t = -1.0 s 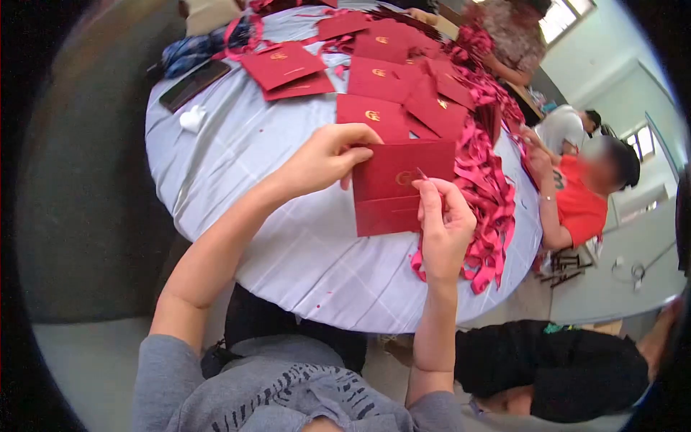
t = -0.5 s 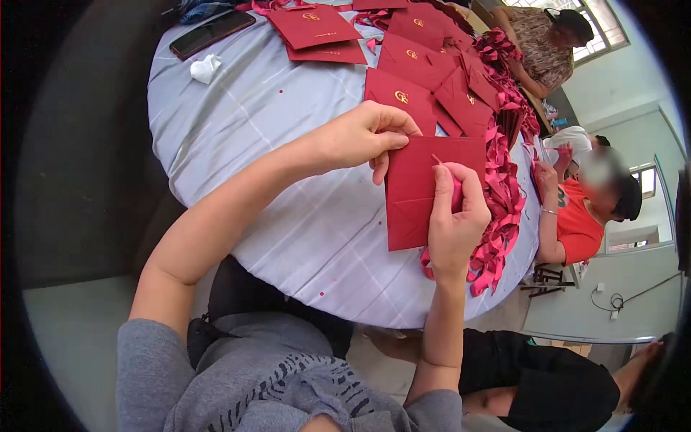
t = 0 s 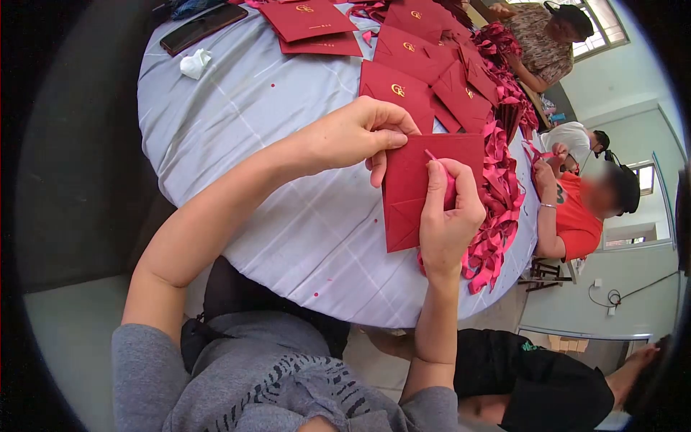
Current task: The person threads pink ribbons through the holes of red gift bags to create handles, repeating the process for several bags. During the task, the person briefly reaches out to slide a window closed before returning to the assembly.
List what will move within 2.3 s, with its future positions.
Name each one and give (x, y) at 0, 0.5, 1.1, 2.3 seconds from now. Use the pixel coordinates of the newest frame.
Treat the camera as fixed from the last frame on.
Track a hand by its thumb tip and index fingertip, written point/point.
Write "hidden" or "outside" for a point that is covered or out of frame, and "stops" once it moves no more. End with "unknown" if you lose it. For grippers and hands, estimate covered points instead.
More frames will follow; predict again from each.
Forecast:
red paper gift bag: (424, 191) (422, 191) (404, 188) (453, 224)
pink ribbon: (449, 190) (445, 189) (425, 184) (420, 238)
left hand: (408, 139)/(414, 148) (412, 153)/(415, 152) (405, 156)/(408, 149) (413, 198)/(442, 185)
right hand: (437, 165)/(438, 164) (433, 164)/(437, 164) (417, 157)/(423, 171) (451, 194)/(447, 185)

